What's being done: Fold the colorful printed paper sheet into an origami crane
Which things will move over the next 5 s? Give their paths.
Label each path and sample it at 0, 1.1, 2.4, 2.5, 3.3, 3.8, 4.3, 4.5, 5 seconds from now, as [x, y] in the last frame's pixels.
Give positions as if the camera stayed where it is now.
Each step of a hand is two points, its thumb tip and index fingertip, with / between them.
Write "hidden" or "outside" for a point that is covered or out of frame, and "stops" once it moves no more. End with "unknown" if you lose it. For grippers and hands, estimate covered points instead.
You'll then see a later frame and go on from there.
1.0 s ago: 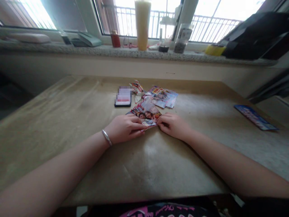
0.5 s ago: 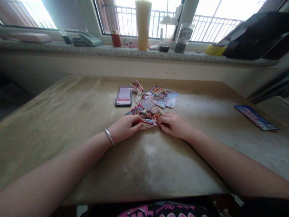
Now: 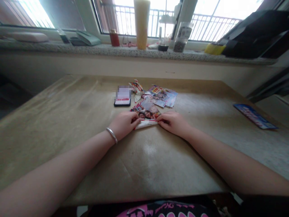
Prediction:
left hand: [141, 120]/[137, 123] [140, 118]/[136, 120] [142, 127]/[143, 122] [142, 127]/[143, 122] [145, 130]/[149, 121] stops
right hand: [159, 122]/[156, 123] [157, 123]/[150, 122] [157, 123]/[150, 122] [157, 123]/[151, 122] [162, 121]/[158, 122] [159, 124]/[152, 125] [160, 124]/[154, 125] [162, 124]/[156, 125] [166, 122]/[160, 125]

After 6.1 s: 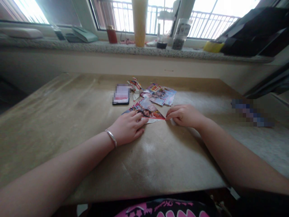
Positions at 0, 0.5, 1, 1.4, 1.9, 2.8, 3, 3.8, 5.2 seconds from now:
left hand: [145, 130]/[148, 121] [145, 129]/[148, 121] [145, 130]/[148, 121] [145, 129]/[151, 122] [144, 131]/[152, 122] [134, 127]/[143, 127] [134, 126]/[141, 128] [129, 125]/[134, 131] [127, 125]/[133, 130]
right hand: [173, 117]/[166, 122] [173, 118]/[168, 122] [163, 122]/[155, 123] [161, 123]/[152, 124] [160, 123]/[152, 124] [161, 124]/[153, 124] [161, 124]/[153, 124] [161, 123]/[153, 124] [171, 118]/[166, 122]

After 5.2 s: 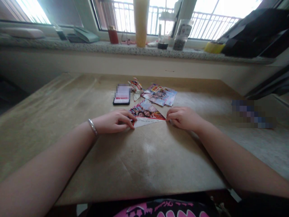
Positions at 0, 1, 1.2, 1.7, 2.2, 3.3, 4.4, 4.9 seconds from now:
colorful printed origami paper: [146, 114] [154, 120] [154, 121] [154, 124] [157, 108] [158, 114] [161, 117] [156, 117]
left hand: [128, 126]/[133, 130] [138, 125]/[144, 128] [137, 122]/[142, 126] [136, 122]/[142, 120] [140, 124]/[146, 115] [142, 135]/[148, 120] [142, 131]/[150, 122] [145, 133]/[152, 124]
right hand: [172, 118]/[167, 123] [168, 114]/[159, 109] [167, 116]/[159, 112] [166, 117]/[163, 117] [169, 108]/[165, 105] [168, 121]/[160, 122] [168, 114]/[170, 116] [159, 119]/[160, 119]

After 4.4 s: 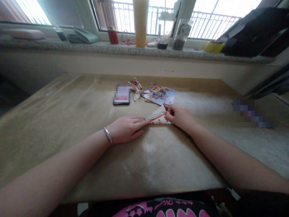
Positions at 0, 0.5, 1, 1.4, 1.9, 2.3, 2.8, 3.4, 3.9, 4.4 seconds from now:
colorful printed origami paper: [161, 116] [156, 116] [154, 117] [153, 118] [153, 119] [153, 119] [151, 119] stops
left hand: [142, 131]/[150, 122] [145, 133]/[152, 123] [145, 132]/[152, 123] [144, 128]/[149, 124] [144, 129]/[148, 124] [144, 128]/[148, 125] [144, 128]/[148, 125] [143, 127]/[147, 125] [142, 125]/[146, 125] [139, 126]/[146, 126]
right hand: [167, 114]/[169, 116] [159, 118]/[159, 118] [154, 119]/[156, 120] [155, 118]/[157, 119] [155, 119]/[157, 119] [155, 116]/[158, 118] [151, 120]/[153, 120] stops

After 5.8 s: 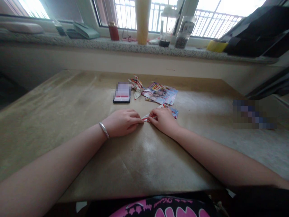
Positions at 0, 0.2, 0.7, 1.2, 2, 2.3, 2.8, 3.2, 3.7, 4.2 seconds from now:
colorful printed origami paper: [148, 118] [146, 118] [146, 117] [151, 114] [151, 112] [152, 112] [153, 113] [154, 113] [155, 113] [157, 113]
left hand: [138, 124]/[145, 123] [138, 125]/[145, 123] [135, 125]/[144, 122] [137, 125]/[144, 123] [138, 124]/[146, 122] [138, 124]/[143, 122] [136, 123]/[143, 123] [135, 123]/[142, 123] [134, 122]/[141, 123] [132, 122]/[140, 124]
right hand: [148, 118]/[150, 118] [149, 118]/[148, 119] [148, 122]/[145, 122] [155, 123]/[152, 123] [153, 122]/[149, 122] [156, 122]/[152, 121] [162, 120]/[156, 122] [165, 120]/[159, 122] [171, 118]/[163, 123] [177, 118]/[166, 122]

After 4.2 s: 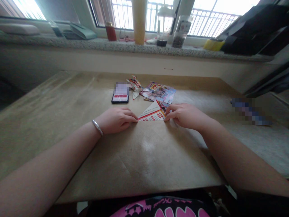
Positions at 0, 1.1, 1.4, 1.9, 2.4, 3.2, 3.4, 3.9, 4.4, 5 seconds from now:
colorful printed origami paper: [155, 112] [156, 112] [156, 113] [153, 115] [149, 119] [149, 121] [149, 121] [149, 121] [148, 120] [147, 119]
left hand: [131, 121]/[138, 124] [127, 122]/[134, 125] [130, 123]/[134, 126] [138, 124]/[143, 124] [137, 127]/[144, 118] [143, 128]/[148, 117] [144, 128]/[147, 115] [143, 127]/[143, 107] [137, 118]/[140, 116] [131, 121]/[135, 119]
right hand: [175, 117]/[165, 121] [175, 117]/[172, 122] [165, 119]/[166, 116] [163, 119]/[158, 111] [160, 119]/[153, 111] [161, 119]/[161, 120] [160, 122]/[155, 117] [160, 122]/[151, 117] [159, 124]/[151, 116] [163, 123]/[156, 120]

